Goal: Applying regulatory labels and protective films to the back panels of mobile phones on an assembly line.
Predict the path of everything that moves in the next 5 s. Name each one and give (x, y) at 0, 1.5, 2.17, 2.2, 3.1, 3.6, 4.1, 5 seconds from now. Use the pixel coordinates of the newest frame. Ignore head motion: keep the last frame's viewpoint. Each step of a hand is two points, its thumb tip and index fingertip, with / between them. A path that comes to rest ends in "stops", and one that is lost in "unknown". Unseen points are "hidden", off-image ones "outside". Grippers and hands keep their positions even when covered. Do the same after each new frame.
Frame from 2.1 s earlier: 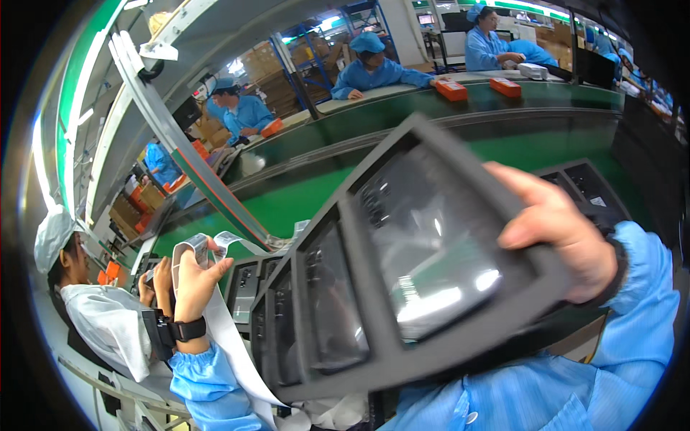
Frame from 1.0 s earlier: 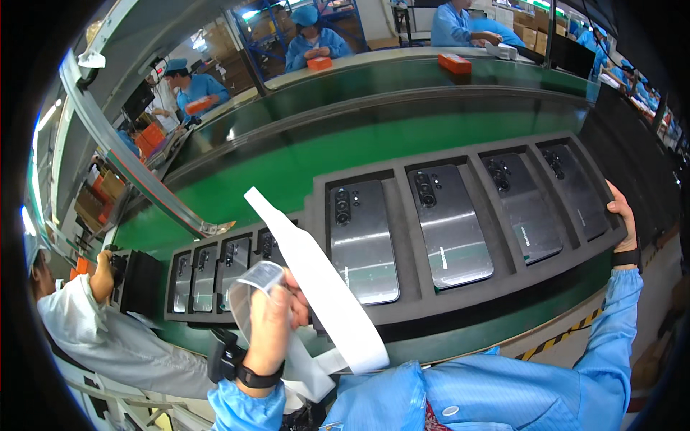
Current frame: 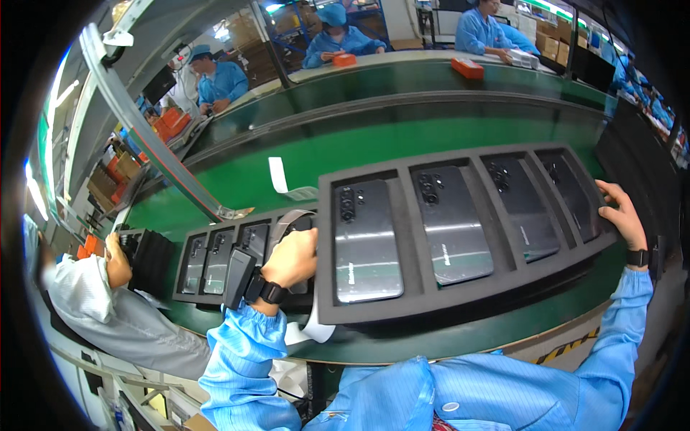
black foam tray of phones: (492, 218) (408, 224) stops
long strip of labels: (296, 224) (282, 306) (285, 304) (282, 308) (335, 245) (337, 240) (331, 255) (322, 148)
regulatory label sticker: hidden (264, 269) (265, 265) (263, 268) (370, 163) (386, 161) (384, 172) (354, 234)
clear protective film: (365, 242) (365, 242) (365, 242) (365, 242) (360, 231) (367, 227) (361, 232) (364, 195)
left hand: (324, 248)/(320, 241) (254, 267)/(293, 247) (248, 259)/(287, 239) (247, 260)/(284, 239) (322, 296)/(321, 272) (326, 290)/(326, 285) (318, 310)/(321, 301) (337, 169)/(335, 152)
right hand: (608, 208)/(602, 181) (301, 289)/(275, 277) (296, 289)/(281, 276) (293, 292)/(277, 277) (388, 156)/(391, 144) (400, 155)/(404, 150) (397, 164)/(399, 166) (354, 226)/(369, 219)

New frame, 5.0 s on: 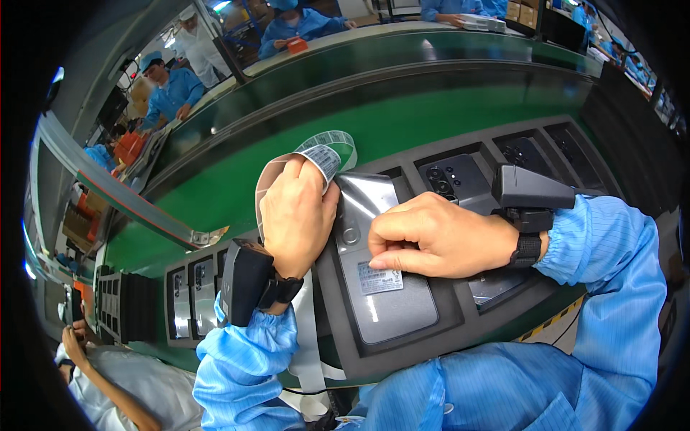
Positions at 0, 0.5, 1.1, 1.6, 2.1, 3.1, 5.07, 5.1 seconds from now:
long strip of labels: (307, 159) (312, 160) (314, 160) (318, 162) (318, 161) (266, 333) (285, 357) (282, 352)
clear protective film: (364, 205) (365, 205) (365, 204) (368, 204) (374, 252) hidden hidden hidden
left hand: (332, 184)/(326, 162) (333, 185)/(329, 163) (334, 185)/(329, 165) (336, 187)/(330, 167) (338, 188)/(330, 169) (299, 335)/(321, 282) (255, 297)/(300, 264) (227, 300)/(280, 253)
right hand: (380, 267)/(395, 252) (376, 268)/(389, 252) (375, 269)/(388, 252) (377, 270)/(391, 255) (375, 264)/(362, 222) (293, 318)/(257, 301) (347, 334)/(313, 335) (350, 337)/(312, 341)

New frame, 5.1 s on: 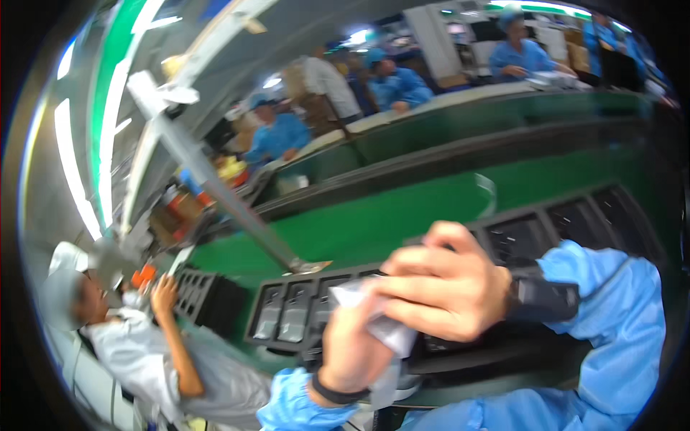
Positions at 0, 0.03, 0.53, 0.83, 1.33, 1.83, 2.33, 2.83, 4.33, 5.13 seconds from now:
long strip of labels: (375, 318) (378, 307) (489, 256) (479, 267) (480, 223) (491, 255) (492, 260) (482, 194) (472, 190) (458, 206)
regulatory label sticker: (361, 293) (364, 280) (563, 224) (555, 228) (543, 243) (557, 232) (550, 229) (533, 269) (525, 277) (517, 271)
clear protective film: hidden hidden (545, 264) (540, 265) (539, 279) (530, 258) (532, 268) (511, 235) (504, 235) (517, 288)
left hand: (367, 282)/(396, 269) (355, 276)/(388, 259) (510, 328)/(512, 306) (509, 332)/(509, 315) (498, 262)/(498, 259) (514, 330)/(502, 306) (507, 328)/(506, 320) (490, 216)/(488, 210) (484, 212)/(482, 217) (478, 225)/(474, 224)
right hand: (415, 309)/(398, 297) (416, 305)/(399, 292) (569, 226)/(575, 206) (568, 221)/(573, 208) (555, 225)/(549, 228) (559, 222)/(553, 226) (555, 219)/(548, 223) (536, 261)/(537, 258) (523, 275)/(531, 266) (535, 294)/(506, 222)

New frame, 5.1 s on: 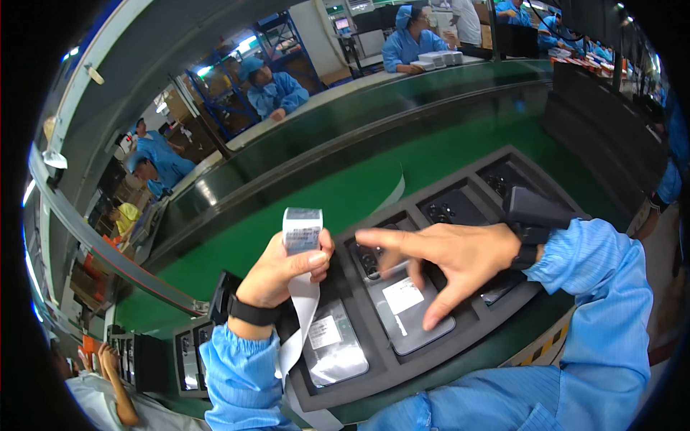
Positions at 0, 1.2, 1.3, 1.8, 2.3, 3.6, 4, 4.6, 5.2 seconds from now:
long strip of labels: (303, 237) (387, 225) (401, 179) (414, 254) (415, 250) (396, 178) (394, 177) stops
regulatory label sticker: (303, 238) (443, 267) (500, 221) (515, 187) (497, 187) (478, 247) (478, 248) (479, 249) (484, 239)
clear protective film: (480, 250) (480, 250) (480, 250) (476, 246) (475, 245) (437, 221) (441, 223) (446, 225) (485, 247)
left hand: (328, 256)/(330, 250) (403, 197)/(418, 181) (440, 197)/(447, 186) (497, 304)/(468, 293) (491, 305)/(466, 301) (417, 199)/(409, 207) unknown
right hand: (424, 317)/(366, 243) (472, 267)/(474, 248) (519, 225)/(520, 203) (527, 180)/(526, 158) (511, 175)/(508, 168) (473, 240)/(478, 232) unknown

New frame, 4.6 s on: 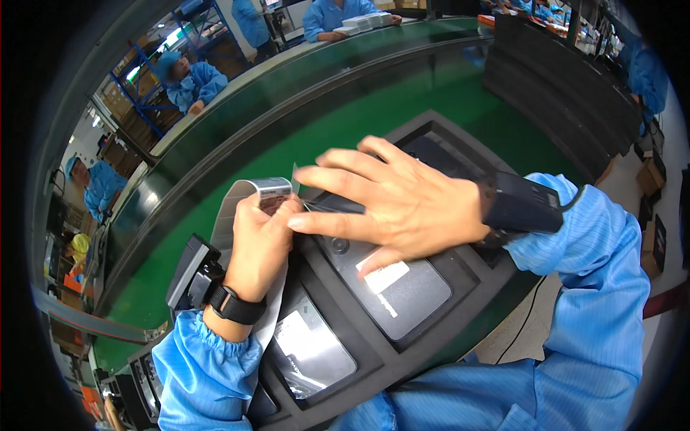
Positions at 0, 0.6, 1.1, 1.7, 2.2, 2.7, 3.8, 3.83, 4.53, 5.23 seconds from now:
long strip of labels: (264, 190) (229, 212) (244, 323) (273, 342) (297, 139) (381, 216) (382, 229) (382, 229) (302, 124) (310, 124)
regulatory label sticker: hidden (226, 209) (258, 323) (287, 339) (530, 194) (525, 121) (501, 129) (500, 129) (464, 196) (452, 209)
clear protective film: (345, 237) (381, 265) stops
clear protective film: (448, 183) (448, 183) (448, 183) (448, 183) (448, 183) (448, 196) (450, 202) (450, 203) (377, 167) (376, 165)
left hand: (295, 199)/(296, 210) (258, 239)/(281, 171) (311, 335)/(316, 276) (241, 292)/(316, 269) (327, 128)/(349, 97) (475, 261)/(462, 242) (471, 272)/(469, 268) (468, 270)/(466, 264) (329, 147)/(325, 146) (337, 150)/(331, 155)
right hand: (371, 264)/(308, 219) (395, 277)/(353, 253) (307, 326)/(264, 281) (341, 322)/(301, 321) (525, 199)/(538, 157) (533, 120)/(532, 103) (514, 130)/(504, 119) (513, 130)/(503, 119) (463, 186)/(464, 184) (449, 201)/(456, 200)

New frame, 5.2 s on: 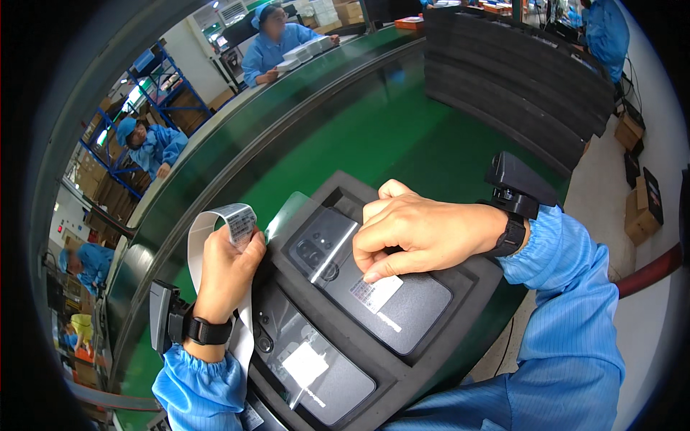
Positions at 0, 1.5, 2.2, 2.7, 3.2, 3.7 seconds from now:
long strip of labels: (229, 218) (220, 204) (221, 327) (231, 317) (235, 312) (174, 338)
clear protective film: (304, 361) (304, 361) (298, 371) (279, 361) (267, 362) (286, 399)
clear protective film: (307, 237) (326, 228) (370, 259) stops
left hand: (260, 237)/(257, 243) (266, 227)/(262, 233) (275, 389)/(255, 357) (264, 357)/(269, 346) (259, 352)/(273, 339) (197, 364)/(204, 350)
right hand: (371, 281)/(383, 272) (369, 255)/(373, 248) (337, 364)/(320, 351) (308, 368)/(304, 361) (287, 373)/(281, 369) (362, 428)/(312, 400)

